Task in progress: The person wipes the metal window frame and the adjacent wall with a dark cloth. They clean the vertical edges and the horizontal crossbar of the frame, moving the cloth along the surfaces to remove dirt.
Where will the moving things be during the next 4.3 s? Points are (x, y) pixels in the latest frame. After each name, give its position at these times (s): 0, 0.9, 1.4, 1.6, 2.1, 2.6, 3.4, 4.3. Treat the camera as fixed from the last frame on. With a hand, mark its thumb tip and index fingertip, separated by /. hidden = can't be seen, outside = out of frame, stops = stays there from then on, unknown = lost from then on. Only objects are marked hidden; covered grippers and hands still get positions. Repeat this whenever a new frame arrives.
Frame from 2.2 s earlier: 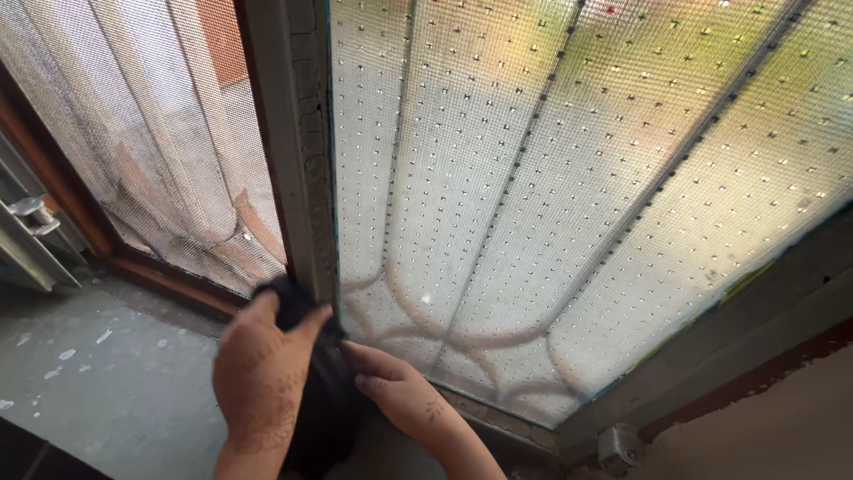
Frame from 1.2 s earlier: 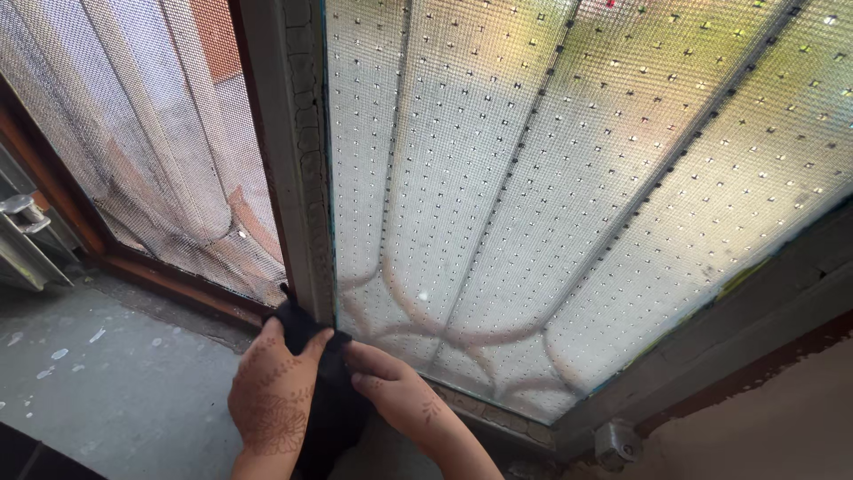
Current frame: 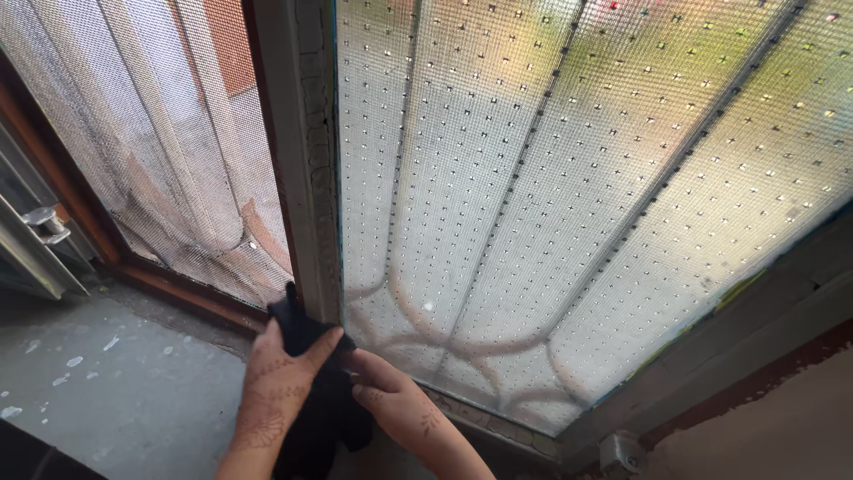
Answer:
dark cloth: (324, 389) (319, 371) (325, 399) (325, 404) (323, 410) (321, 405) (329, 391) (320, 389)
left hand: (341, 331)/(305, 317) (342, 313)/(290, 298) (342, 349)/(292, 356) (340, 349)/(294, 363) (318, 367)/(316, 357) (317, 381)/(306, 343) (316, 343)/(323, 342) (327, 360)/(298, 338)

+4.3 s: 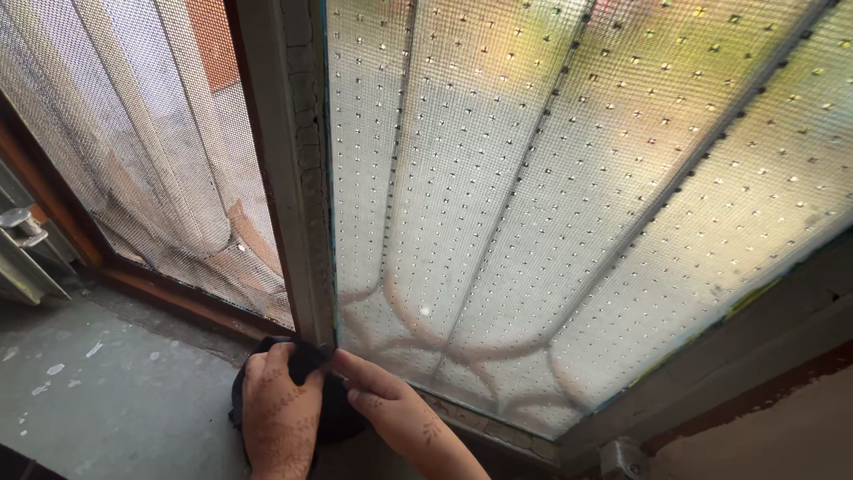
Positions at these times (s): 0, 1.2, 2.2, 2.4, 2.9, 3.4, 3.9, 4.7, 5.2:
dark cloth: (313, 397) (313, 400) (300, 412) (290, 414) (280, 406) (286, 397) (315, 402) (308, 392) (309, 394)
left hand: (320, 367)/(290, 345) (318, 349)/(289, 343) (328, 366)/(296, 364) (322, 383)/(307, 380) (333, 426)/(333, 379) (312, 420)/(332, 382) (284, 334)/(280, 324) (308, 363)/(294, 334) (306, 365)/(276, 324)
right hand: (350, 398)/(333, 355) (346, 400)/(332, 359) (358, 400)/(350, 375) (375, 391)/(355, 367) (376, 393)/(357, 371) (378, 404)/(356, 378) (369, 410)/(347, 376) (366, 403)/(346, 371) (365, 411)/(348, 374)

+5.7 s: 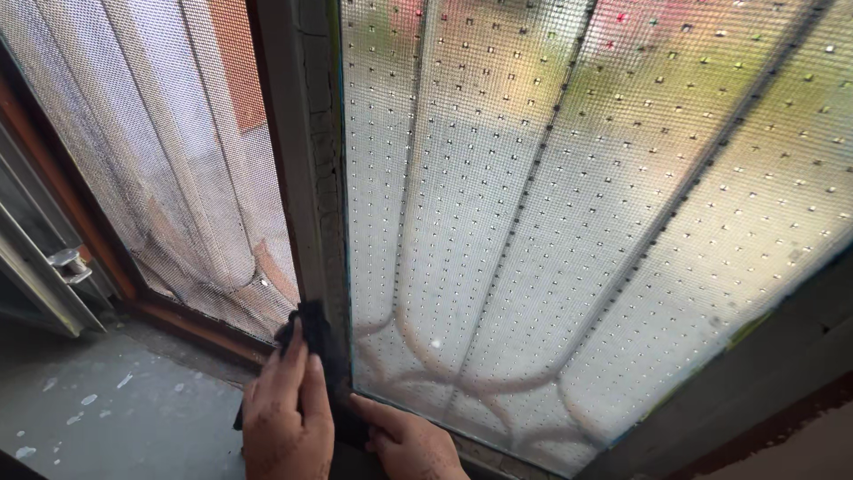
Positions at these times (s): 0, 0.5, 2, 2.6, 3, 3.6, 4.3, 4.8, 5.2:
dark cloth: (327, 393) (313, 417) (308, 405) (319, 383) (314, 409) (317, 413) (326, 393) (324, 419) (313, 421)
left hand: (316, 360)/(299, 324) (336, 405)/(305, 385) (331, 399)/(303, 382) (337, 367)/(306, 348) (342, 388)/(313, 374) (344, 391)/(313, 380) (341, 365)/(304, 350) (343, 394)/(317, 394) (347, 391)/(322, 396)
right hand: (376, 440)/(356, 399) (377, 437)/(358, 399) (372, 435)/(357, 410) (379, 429)/(361, 395) (375, 424)/(361, 397) stops

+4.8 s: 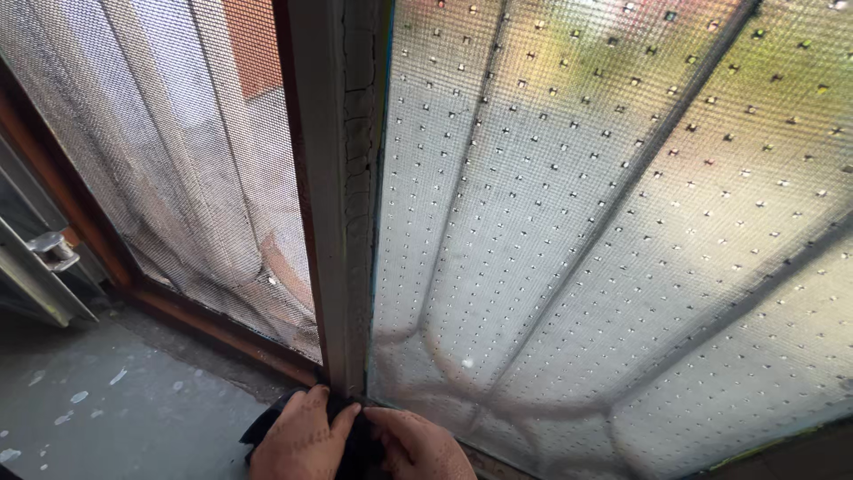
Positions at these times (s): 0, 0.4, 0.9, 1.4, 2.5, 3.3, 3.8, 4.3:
dark cloth: (333, 433) (322, 435) (341, 435) (341, 401) (333, 407) (325, 383) (304, 404) (297, 413)
left hand: (355, 407)/(325, 404) (359, 403)/(331, 406) (340, 392)/(315, 381) (336, 353)/(305, 335) (331, 360)/(305, 350) (308, 317)/(282, 293) (306, 317)/(297, 292) (298, 326)/(290, 292)
right hand: (390, 442)/(373, 412) (387, 441)/(375, 408) (389, 445)/(373, 411) (390, 463)/(372, 430) (390, 454)/(376, 418) (391, 452)/(368, 415) (368, 406)/(357, 393) (366, 332)/(353, 303)

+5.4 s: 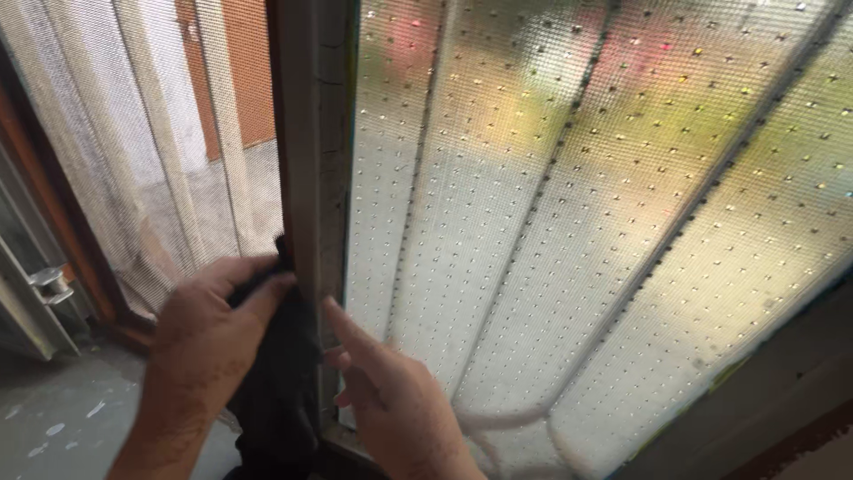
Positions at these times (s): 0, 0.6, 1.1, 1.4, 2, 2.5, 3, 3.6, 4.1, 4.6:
dark cloth: (277, 377) (278, 386) (271, 313) (279, 321) (271, 200) (296, 206) (301, 201) (271, 126) (294, 205) (283, 114)
left hand: (290, 277)/(283, 270) (290, 289)/(296, 278) (268, 142)/(204, 58) (268, 193)/(244, 145) outside (307, 134)/(242, 66) (320, 90)/(258, 61) outside (313, 175)/(261, 130) (286, 14)/outside
right hand: (351, 366)/(330, 300) (343, 346)/(327, 293) (314, 230)/(343, 162) (297, 199)/(326, 171) outside (381, 4)/outside (376, 67)/outside (378, 106)/outside (367, 94)/outside (372, 87)/outside

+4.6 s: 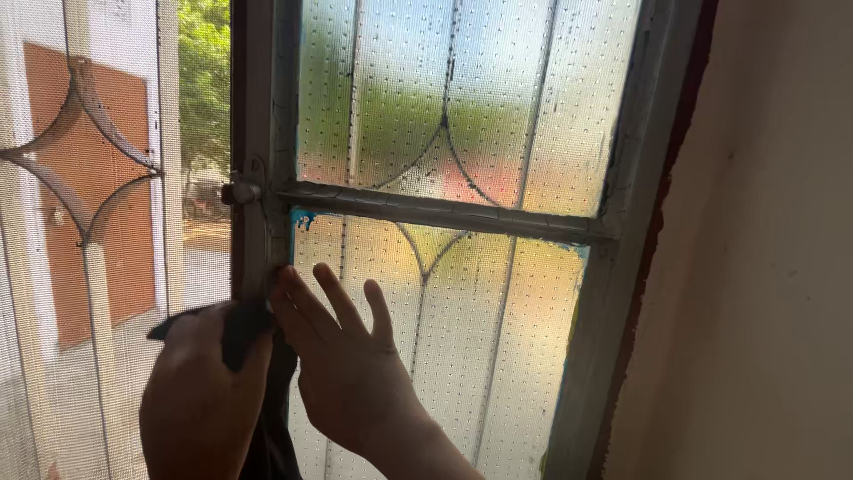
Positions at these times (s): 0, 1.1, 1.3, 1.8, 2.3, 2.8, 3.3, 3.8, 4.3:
dark cloth: (263, 380) (272, 273) (272, 275) (243, 302) (208, 311) (252, 286) (240, 314) (217, 338) (188, 410)
left hand: (265, 334)/(234, 316) (282, 209)/(229, 149) (278, 202)/(216, 166) (262, 281)/(209, 264) (201, 250)/(173, 223) (278, 211)/(215, 194) (255, 238)/(234, 224) (235, 270)/(238, 264) (203, 387)/(202, 371)
right hand: (314, 364)/(282, 296) (320, 251)/(330, 211) (307, 243)/(316, 212) (281, 206)/(287, 191) (276, 226)/(266, 221) (288, 225)/(271, 222) (278, 246)/(279, 240) (262, 257)/(266, 256) (261, 266)/(266, 271)

